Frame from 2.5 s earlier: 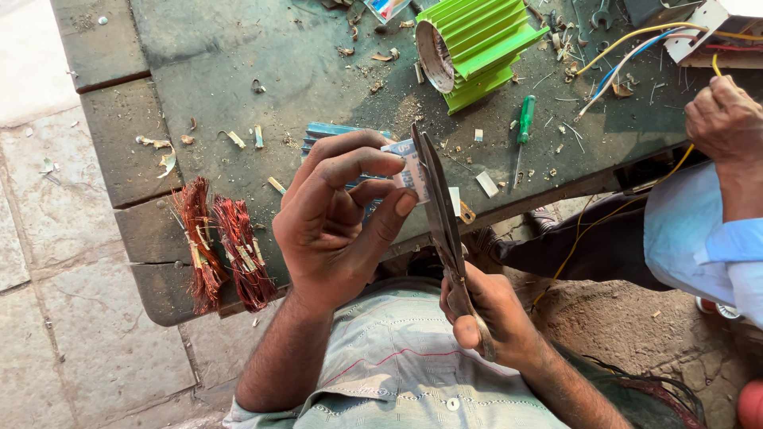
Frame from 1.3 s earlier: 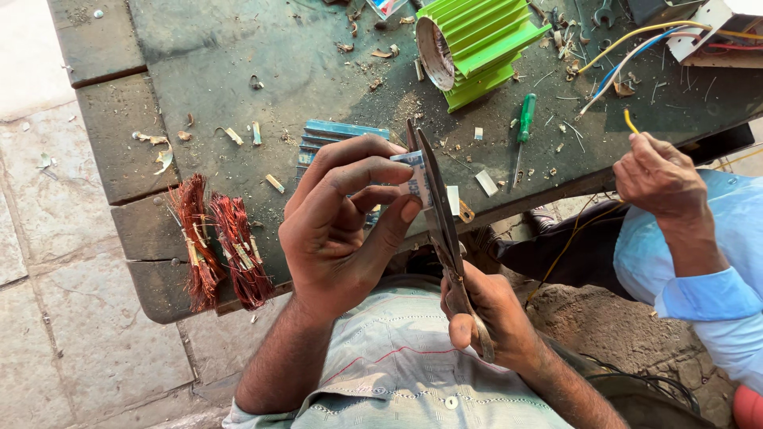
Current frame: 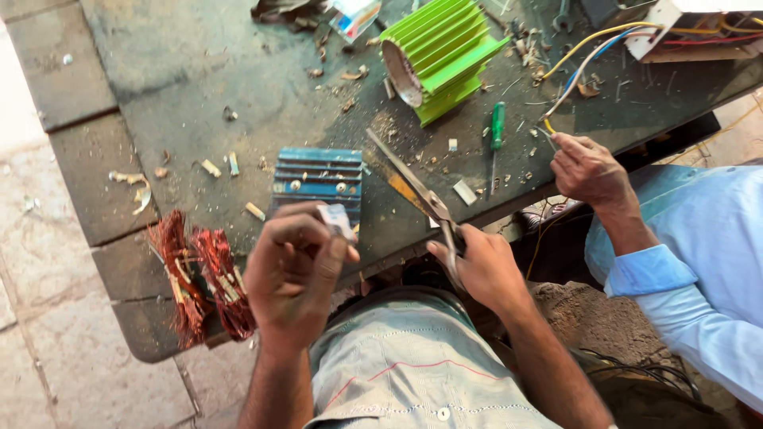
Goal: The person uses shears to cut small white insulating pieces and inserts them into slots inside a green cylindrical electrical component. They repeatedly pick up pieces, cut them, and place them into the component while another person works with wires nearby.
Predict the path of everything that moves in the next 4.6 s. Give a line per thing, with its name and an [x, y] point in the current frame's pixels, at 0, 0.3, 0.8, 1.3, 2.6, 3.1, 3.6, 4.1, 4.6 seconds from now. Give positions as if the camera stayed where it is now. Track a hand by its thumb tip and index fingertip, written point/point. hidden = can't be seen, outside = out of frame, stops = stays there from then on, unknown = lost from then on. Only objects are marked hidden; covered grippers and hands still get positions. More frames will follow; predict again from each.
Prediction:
large metal shears: [434, 207] [402, 175] [388, 155] stops
small white insulating piece: [337, 222] [400, 244] [438, 248] [460, 244] [513, 206] [504, 208] [508, 215] [499, 180] [475, 165]
green finned motor housing: [439, 56] [439, 56] [439, 56] [439, 56] [439, 56] [439, 56] [430, 65] [437, 115] [438, 142]
left hand: [336, 241]/[319, 232] [386, 255]/[378, 227] [421, 248]/[407, 228] [458, 241]/[452, 233] [516, 208]/[516, 192] [430, 95]/outside [388, 115]/[426, 22] [406, 171]/[432, 103] [379, 189]/[443, 121]
right hand: [429, 248]/[457, 251] [401, 219]/[427, 218] [441, 254]/[429, 234] [474, 249]/[467, 231] [510, 229]/[519, 202] [504, 224]/[508, 198] [506, 229]/[508, 206] [494, 190]/[502, 167] [469, 174]/[476, 156]

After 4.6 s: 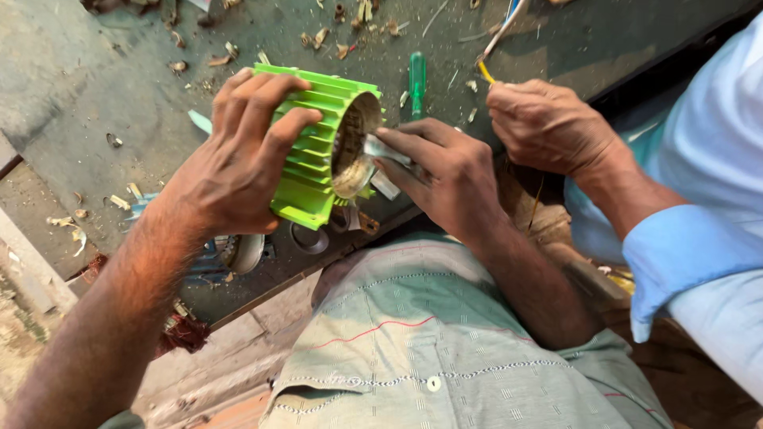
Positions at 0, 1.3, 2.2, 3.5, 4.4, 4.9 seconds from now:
small white insulating piece: [383, 149] hidden [360, 125] hidden hidden hidden
green finned motor housing: [315, 143] [336, 124] [335, 123] [334, 127] [329, 129] [317, 130]
left hand: [284, 200]/[311, 108] [293, 193]/[342, 84] [292, 187]/[339, 82] [291, 193]/[337, 86] [300, 191]/[346, 86] [294, 158]/[249, 120]
right hand: [377, 164]/[381, 134] [353, 136]/[360, 127] [364, 143]/[372, 128] [356, 141]/[358, 127] [369, 145]/[355, 136] [350, 148]/[342, 148]

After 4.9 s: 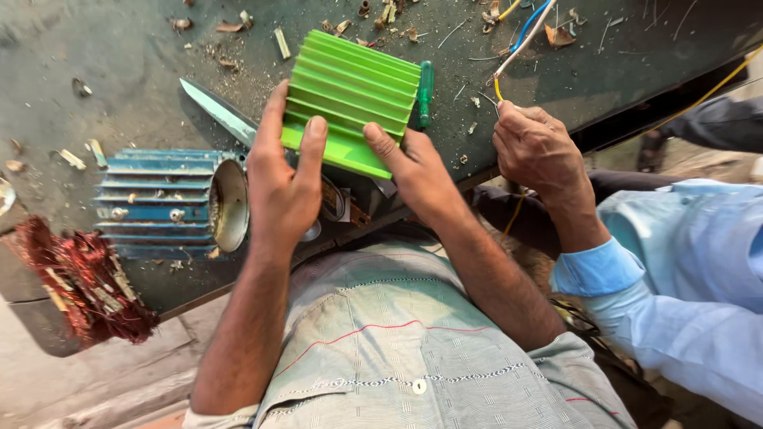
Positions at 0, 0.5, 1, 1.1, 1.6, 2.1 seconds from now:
green finned motor housing: [351, 105] [363, 110] [375, 107] [374, 110] [391, 114] [384, 119]
left hand: [322, 126]/[280, 79] [361, 153]/[313, 93] [339, 132]/[332, 96] [327, 117]/[318, 86] [334, 141]/[330, 111] [329, 148]/[315, 102]
right hand: [372, 130]/[356, 131] [417, 120]/[386, 120] [445, 128]/[411, 121] [450, 127]/[415, 116] [464, 135]/[424, 115] [463, 133]/[429, 111]

